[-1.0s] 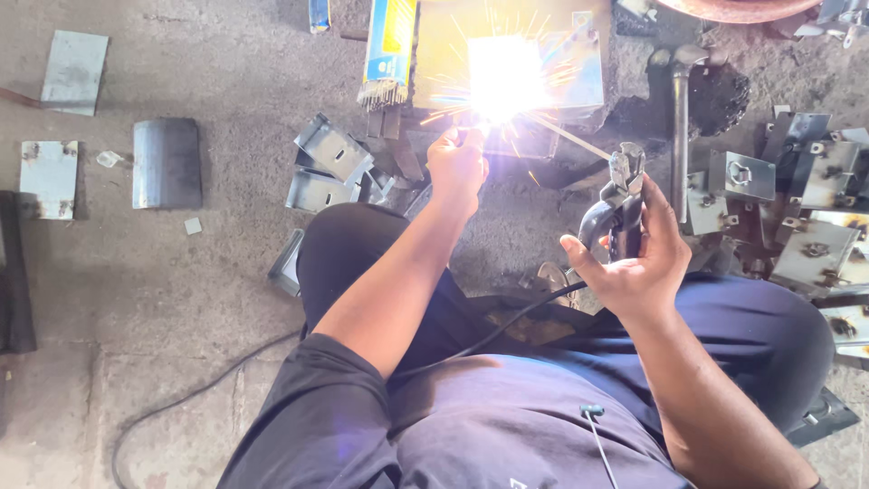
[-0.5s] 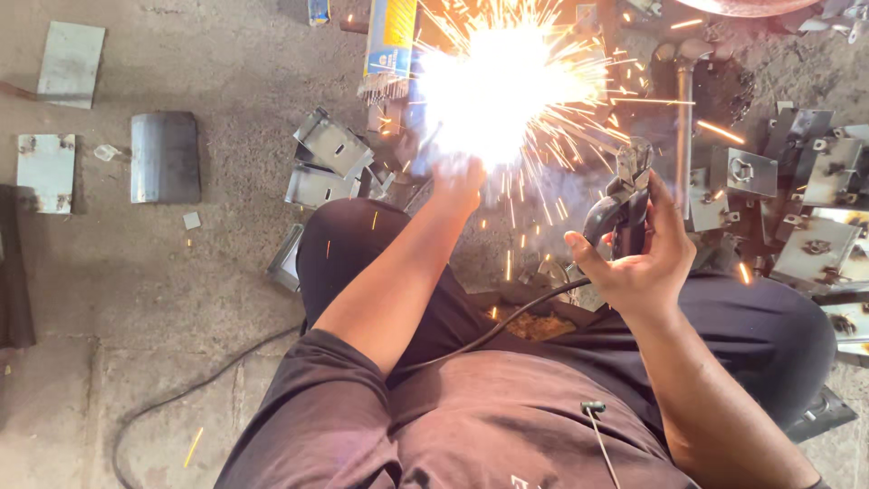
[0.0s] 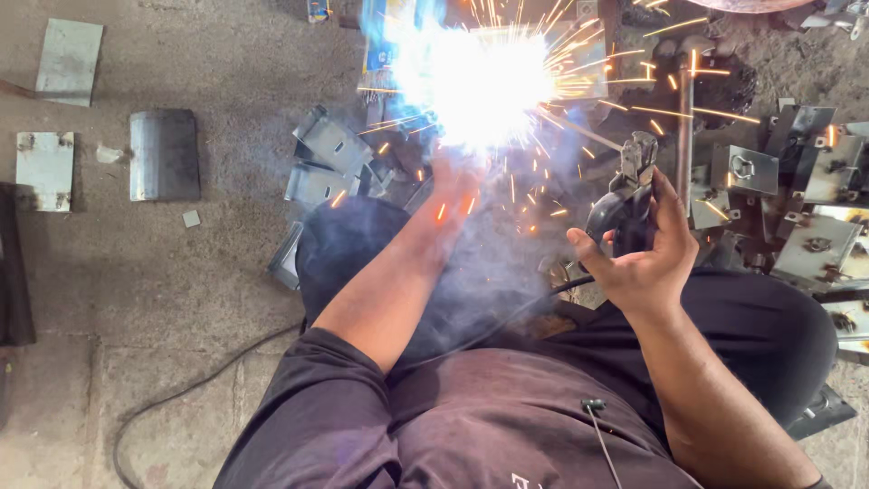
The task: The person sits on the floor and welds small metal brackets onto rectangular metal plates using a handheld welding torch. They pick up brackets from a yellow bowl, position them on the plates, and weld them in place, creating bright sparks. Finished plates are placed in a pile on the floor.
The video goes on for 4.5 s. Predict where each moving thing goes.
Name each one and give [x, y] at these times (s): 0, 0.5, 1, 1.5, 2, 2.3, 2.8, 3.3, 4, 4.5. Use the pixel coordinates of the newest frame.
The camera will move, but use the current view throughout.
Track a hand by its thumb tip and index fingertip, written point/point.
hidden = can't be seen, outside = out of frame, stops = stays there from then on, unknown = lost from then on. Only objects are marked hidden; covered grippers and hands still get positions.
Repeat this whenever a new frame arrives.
black welding electrode holder: [629, 204] [628, 199] [663, 191] [486, 265] [438, 237] [422, 231] [413, 227] [409, 221] [580, 198] [867, 342]
left hand: [460, 126]/[471, 129] [486, 122]/[487, 127] [483, 119]/[489, 128] [560, 239]/[553, 228] [569, 214]/[570, 194] [574, 205]/[577, 182] [573, 204]/[581, 174] [570, 207]/[585, 170] [578, 206]/[580, 167] [524, 112]/[525, 116]
right hand: [574, 232]/[644, 167] [573, 229]/[645, 169] [631, 220]/[693, 162] [506, 284]/[518, 246] [476, 258]/[478, 213] [469, 253]/[471, 209] [468, 250]/[468, 204] [469, 245]/[473, 198] [633, 187]/[698, 133] outside/[850, 330]

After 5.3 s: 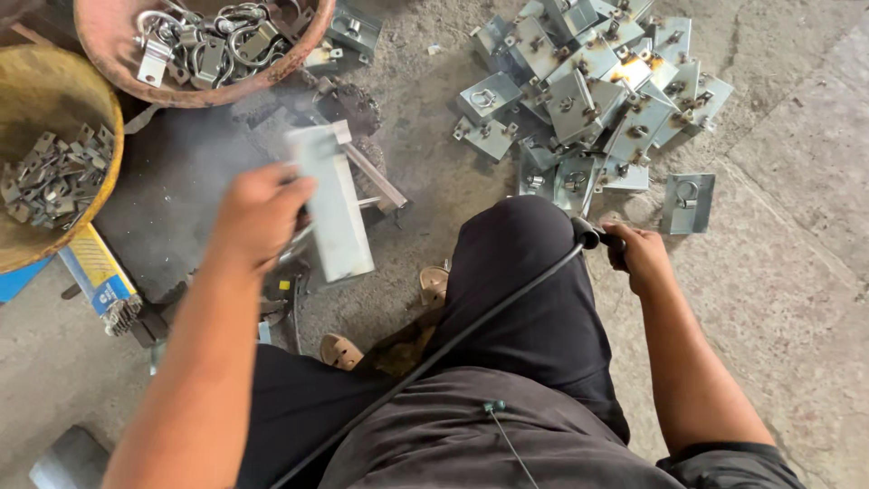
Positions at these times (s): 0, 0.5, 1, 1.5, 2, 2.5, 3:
black welding electrode holder: [600, 238] [599, 229] [577, 233] stops
metal plate with welded brackets: [330, 201] [499, 87] [498, 141] hidden hidden hidden hidden
slotted rectangular metal plate: [176, 350] [176, 350] [176, 350] [176, 350] [176, 350] [181, 343] [152, 290]
left hand: [310, 185]/[312, 177] [452, 95]/[453, 95] [210, 281]/[199, 262] [299, 401]/[294, 398] [277, 350]/[263, 343] [179, 350]/[179, 337] [62, 331]/[40, 316]
right hand: [609, 222]/[613, 243] [637, 233]/[638, 248] [587, 151]/[591, 165] [362, 214]/[367, 213] [322, 248]/[323, 241] [348, 234]/[351, 225] [339, 209]/[338, 206]

